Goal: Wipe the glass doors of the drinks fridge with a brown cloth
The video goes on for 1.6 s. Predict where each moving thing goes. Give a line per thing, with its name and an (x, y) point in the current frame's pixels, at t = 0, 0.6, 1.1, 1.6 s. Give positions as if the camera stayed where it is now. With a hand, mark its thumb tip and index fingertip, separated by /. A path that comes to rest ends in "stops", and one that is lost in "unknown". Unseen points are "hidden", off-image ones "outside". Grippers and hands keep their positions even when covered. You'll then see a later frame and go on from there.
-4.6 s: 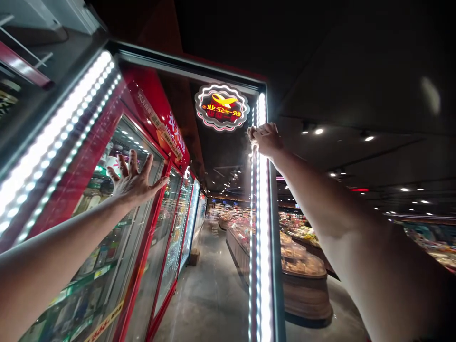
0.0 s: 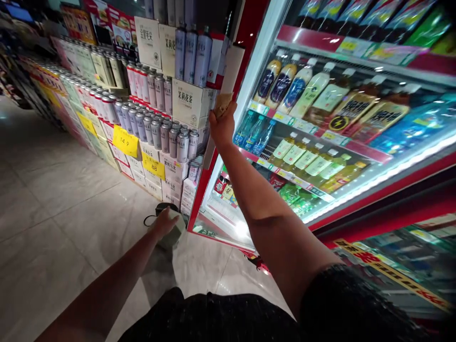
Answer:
brown cloth: (222, 106) (232, 98) (236, 97) (237, 101)
red-framed glass fridge door: (274, 161) (276, 153) (294, 154) (294, 154)
left hand: (178, 215)/(170, 206) (159, 223)/(155, 222) (198, 166)/(196, 160) (235, 118)/(227, 97)
right hand: (214, 112)/(222, 100) (223, 107)/(239, 95) (229, 104)/(237, 95) (234, 100)/(241, 97)

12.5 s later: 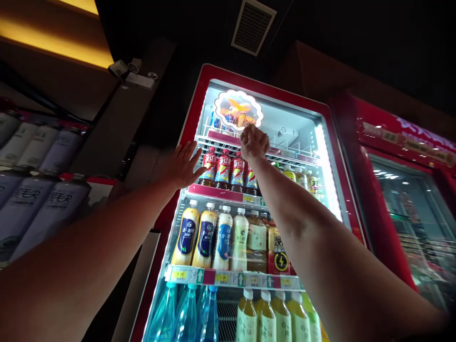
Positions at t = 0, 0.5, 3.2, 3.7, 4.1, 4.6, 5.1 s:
brown cloth: (248, 136) hidden (315, 174) (313, 169) (289, 162) (277, 159) (262, 153)

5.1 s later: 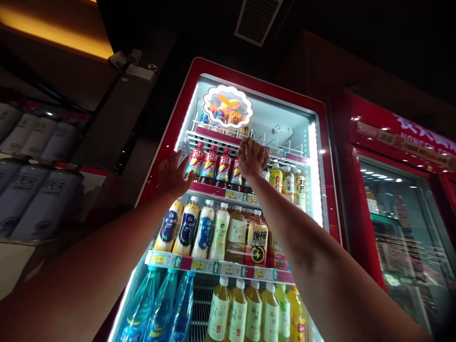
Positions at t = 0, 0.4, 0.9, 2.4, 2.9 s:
brown cloth: (246, 151) (231, 148) (199, 144) (206, 151) (214, 159)
left hand: (191, 171)/(189, 157) (191, 173)/(189, 158) (180, 173)/(186, 160) (183, 180)/(183, 156) (183, 180)/(186, 163)
right hand: (238, 155)/(241, 143) (222, 152)/(226, 141) (197, 149)/(197, 135) (198, 157)/(197, 143) (213, 165)/(211, 154)

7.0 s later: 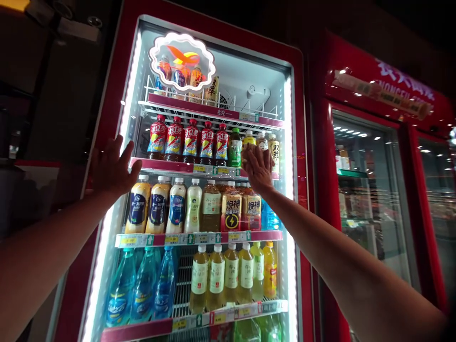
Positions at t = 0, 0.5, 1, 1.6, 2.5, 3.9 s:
brown cloth: (249, 157) (235, 149) (218, 139) (171, 141) (122, 133) (138, 141)
left hand: (138, 160)/(132, 142) (137, 160)/(132, 143) (134, 162)/(133, 146) (132, 160)/(119, 143) (125, 172)/(121, 146) (112, 176)/(105, 171)
right hand: (250, 164)/(251, 150) (230, 154)/(232, 138) (210, 146)/(214, 131) (169, 148)/(171, 132) (120, 144)/(114, 126) (131, 154)/(132, 135)

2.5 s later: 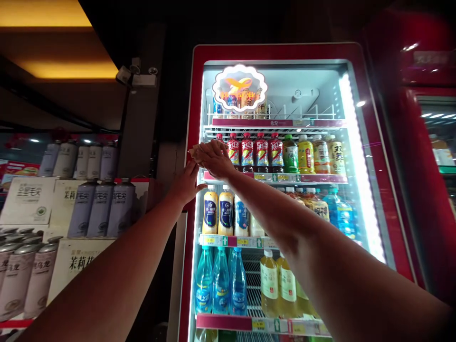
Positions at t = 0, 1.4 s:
brown cloth: (202, 153) (214, 158)
left hand: (206, 183)/(200, 163) (199, 187)/(191, 183)
right hand: (202, 162)/(196, 149) (210, 169)/(208, 154)

